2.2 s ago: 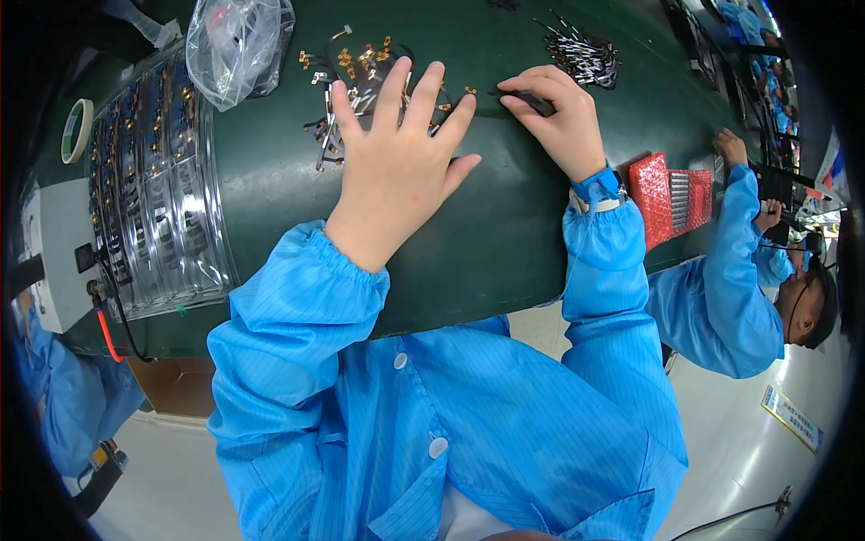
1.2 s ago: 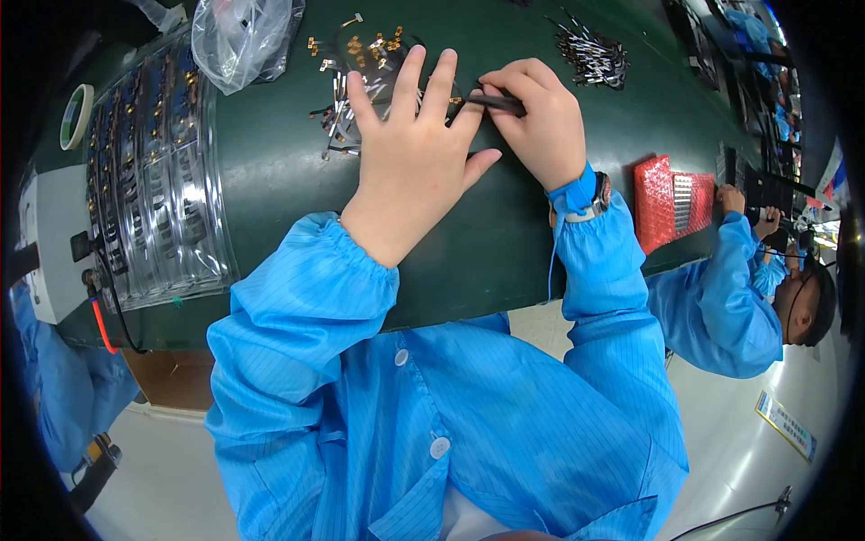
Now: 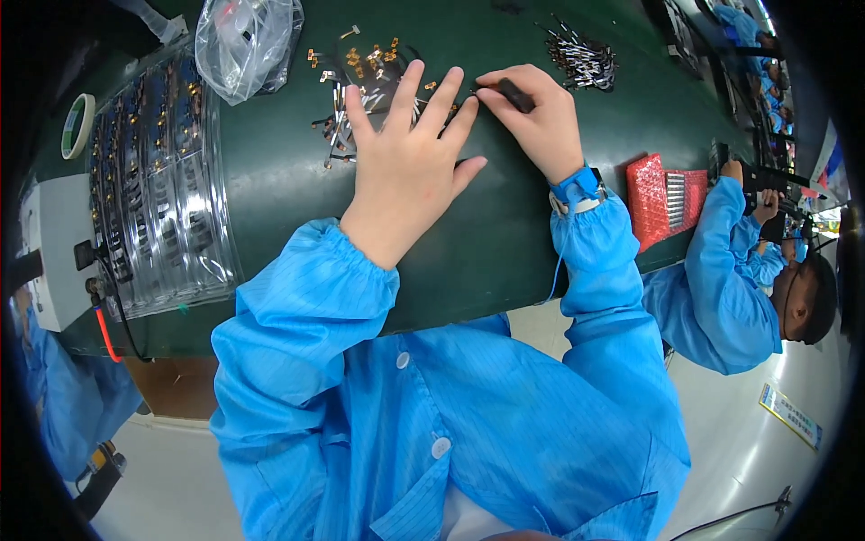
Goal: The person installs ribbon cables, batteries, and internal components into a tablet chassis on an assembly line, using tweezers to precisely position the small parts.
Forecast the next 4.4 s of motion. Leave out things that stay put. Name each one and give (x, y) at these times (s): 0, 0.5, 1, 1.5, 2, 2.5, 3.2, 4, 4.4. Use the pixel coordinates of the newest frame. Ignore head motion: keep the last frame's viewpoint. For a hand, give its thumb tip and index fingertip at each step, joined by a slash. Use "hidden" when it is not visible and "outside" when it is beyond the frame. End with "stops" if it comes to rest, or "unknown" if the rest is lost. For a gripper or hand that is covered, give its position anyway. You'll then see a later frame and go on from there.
black tweezers: (511, 92) (536, 85) (666, 66) (557, 9) (536, 1) (512, 84) (518, 85) (503, 81) (488, 98)
short flex cable with gold connector: (469, 95) (488, 104) (625, 66) hidden hidden hidden hidden hidden hidden
left hand: (471, 159)/(471, 108) (464, 151)/(465, 117) (449, 152)/(453, 111) (450, 151)/(459, 108) (447, 148)/(457, 105) (449, 141)/(449, 102) (444, 146)/(446, 105) (454, 148)/(460, 111) (451, 148)/(461, 111)
right hand: (487, 97)/(484, 77) (521, 83)/(521, 72) (644, 55)/(637, 49) (544, 13)/(546, 4) (524, 13)/(527, 7) (519, 84)/(519, 71) (501, 84)/(499, 68) (488, 86)/(489, 72) (477, 101)/(470, 86)

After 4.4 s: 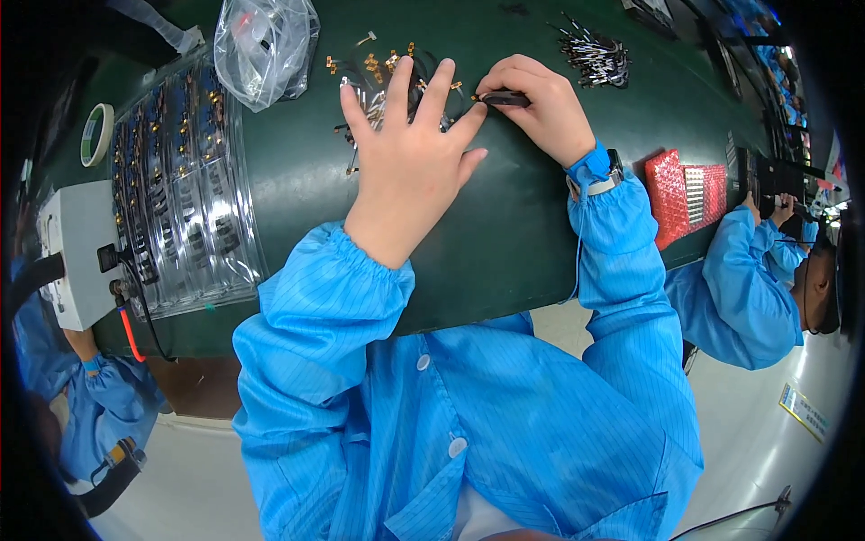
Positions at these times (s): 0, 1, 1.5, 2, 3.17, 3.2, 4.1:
black tweezers: (504, 99) (519, 89) (529, 91) (651, 47) (606, 203) (608, 203) (671, 145)
black pad with white strips: hidden hidden hidden hidden outside outside (614, 29)
short flex cable with gold connector: (470, 104) (473, 103) (487, 115) (628, 49) hidden hidden hidden
left hand: (470, 149)/(478, 112) (468, 153)/(482, 109) (476, 174)/(478, 124) (456, 154)/(476, 110) outside outside outside
right hand: (493, 102)/(485, 88) (499, 96)/(484, 76) (521, 87)/(518, 75) (634, 41)/(638, 33) (584, 161)/(586, 151) (584, 162)/(587, 152) (695, 135)/(679, 104)

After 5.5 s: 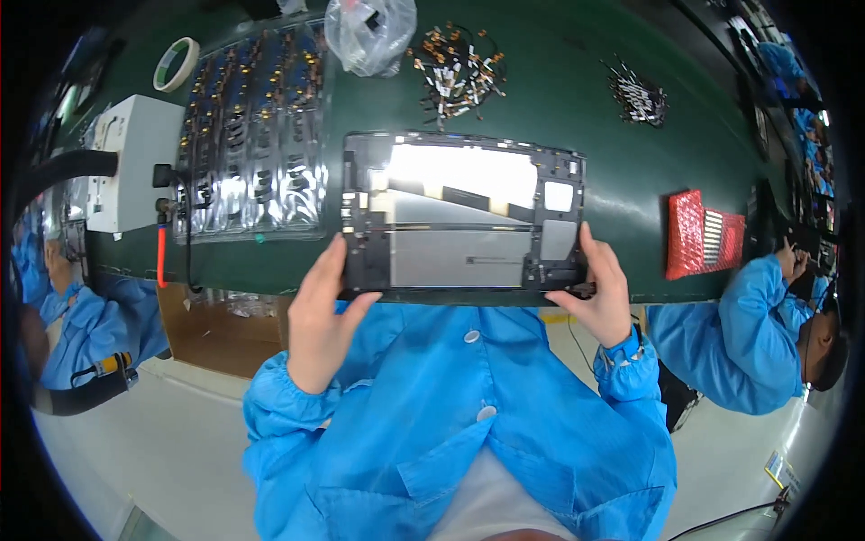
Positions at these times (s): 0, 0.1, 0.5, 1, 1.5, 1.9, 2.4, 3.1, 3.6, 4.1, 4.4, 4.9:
black tweezers: (578, 289) (581, 283) (641, 221) (426, 5) (430, 6) outside (610, 153) (278, 369) (169, 309) (375, 391) (571, 139) (545, 160)
left hand: (372, 296)/(340, 239) (375, 290)/(342, 234) (387, 95)/(354, 36) (429, 89)/(402, 49) (419, 88)/(391, 44) (361, 319)/(301, 274) (403, 304)/(357, 297) (175, 285)/(185, 234) (165, 322)/(153, 299) (175, 316)/(165, 285) (452, 160)/(455, 125) (459, 163)/(475, 126)
right hand: (550, 300)/(579, 223) (555, 294)/(584, 219) (714, 230)/(609, 197) (399, 20)/(393, 8) (406, 21)/(402, 13) outside (544, 156)/(542, 105) (268, 367)/(228, 355) (160, 314)/(159, 324) (337, 399)/(311, 387) (530, 140)/(524, 119) (513, 163)/(508, 137)

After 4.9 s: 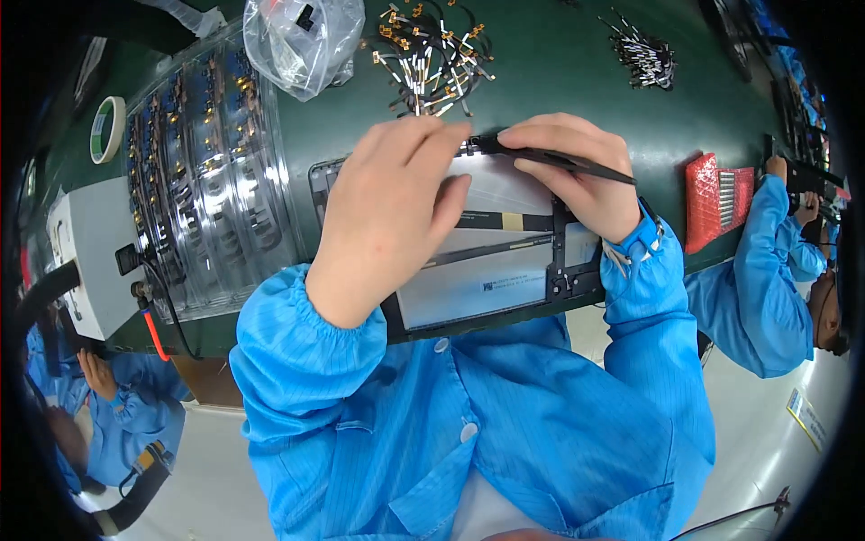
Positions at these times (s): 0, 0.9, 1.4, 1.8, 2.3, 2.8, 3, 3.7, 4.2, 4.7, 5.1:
black tweezers: (557, 158) (562, 156) (639, 136) (672, 150) (643, 131) (632, 343) (550, 339) (518, 360) (486, 371) (475, 364) (462, 362)
long black ribbon cable: hidden hidden hidden hidden hidden (388, 412) (503, 341) (492, 285) (445, 323) (423, 296) (436, 283)
left hand: (452, 178)/(464, 130) (447, 179)/(454, 143) (452, 281)/(473, 216) (145, 179)/(138, 156) (170, 108)/(171, 92) (372, 446)/(380, 455) (476, 402)/(497, 407) (461, 334)/(479, 321) (411, 338)/(427, 335) (406, 334)/(411, 327) (417, 333)/(421, 313)
right hand: (517, 165)/(507, 135) (522, 163)/(510, 135) (603, 138)/(579, 125) (634, 131)/(626, 130) (602, 111)/(588, 110) (576, 341)/(557, 353) (500, 367)/(472, 349) (482, 335)/(482, 312) (458, 344)/(448, 330) (437, 343)/(425, 321) (441, 331)/(434, 312)

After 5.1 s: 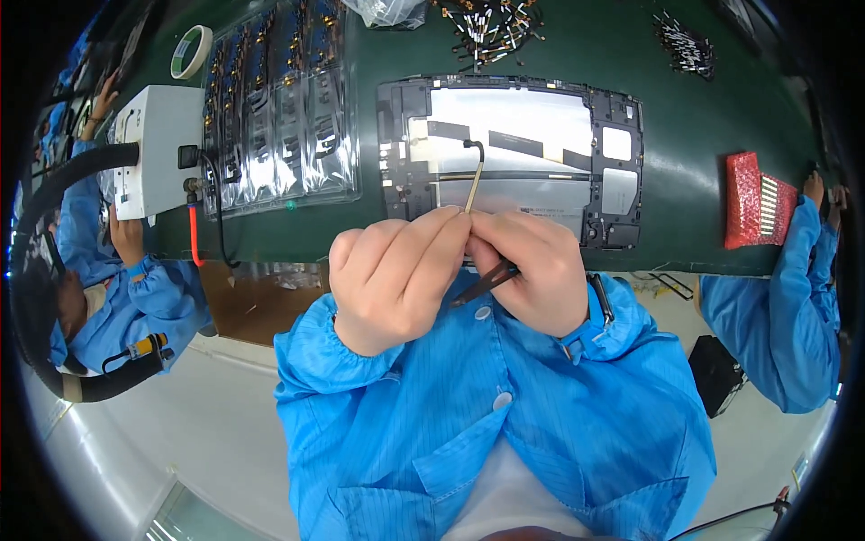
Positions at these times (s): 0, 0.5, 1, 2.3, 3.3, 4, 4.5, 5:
black tweezers: (487, 283) (482, 287) (517, 312) (572, 307) (602, 328) (708, 211) (535, 152) (534, 161)
long black ribbon cable: (473, 193) (471, 202) (468, 277) (489, 263) (524, 271) (652, 144) (519, 88) (524, 89)
left hand: (447, 242)/(455, 213) (434, 239)/(447, 211) (239, 301)/(236, 300) (475, 267)/(467, 246) (278, 210)/(270, 205) (312, 215)/(309, 176) (490, 77)/(506, 10) (487, 86)/(500, 11)
right hand: (472, 249)/(467, 222) (476, 261)/(463, 225) (483, 302)/(458, 270) (490, 287)/(493, 260) (526, 276)/(533, 268) (663, 165)/(660, 142) (554, 121)/(532, 94) (562, 124)/(536, 89)

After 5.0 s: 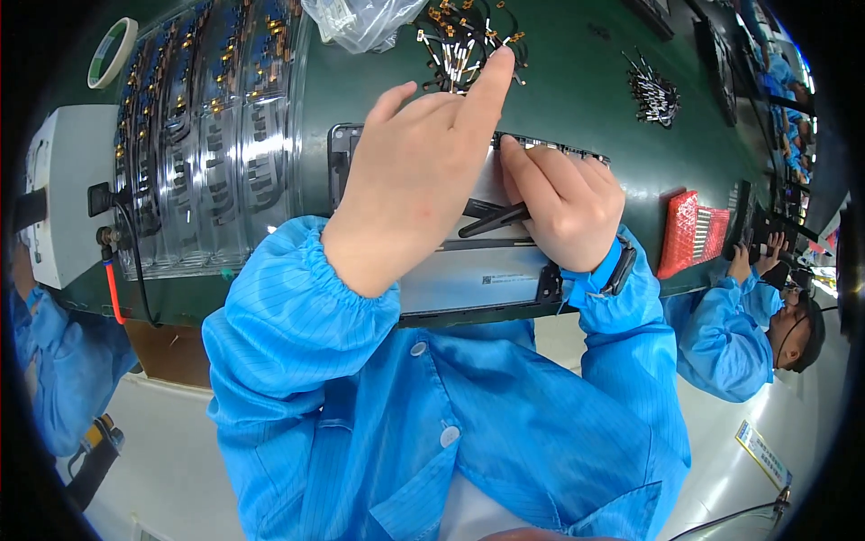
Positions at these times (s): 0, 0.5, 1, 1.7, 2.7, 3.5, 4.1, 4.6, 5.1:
black tweezers: (497, 219) (515, 202) (629, 211) (594, 212) (628, 218) (507, 196) (529, 180) hidden hidden
tablet chassis: (466, 226) (473, 230) (479, 223) (471, 223) (471, 223) (465, 221) (484, 237) (682, 294) (721, 358)
long black ribbon cable: (497, 141) (506, 148) (570, 157) (557, 153) (570, 154) hidden hidden hidden hidden
left hand: (461, 137)/(504, 56) (464, 152)/(528, 89) (454, 195)/(525, 131) (435, 198)/(482, 165) (490, 201)/(484, 193) (443, 333)/(473, 301) (501, 310)/(508, 278) (586, 320)/(689, 325) (619, 354)/(690, 327)
right hand: (529, 179)/(512, 143) (523, 172)/(511, 144) (603, 184)/(607, 168) (584, 182)/(593, 162) (615, 176)/(624, 153) (533, 170)/(500, 137) (546, 183)/(515, 147) (720, 70)/(738, 20) (764, 135)/(779, 93)

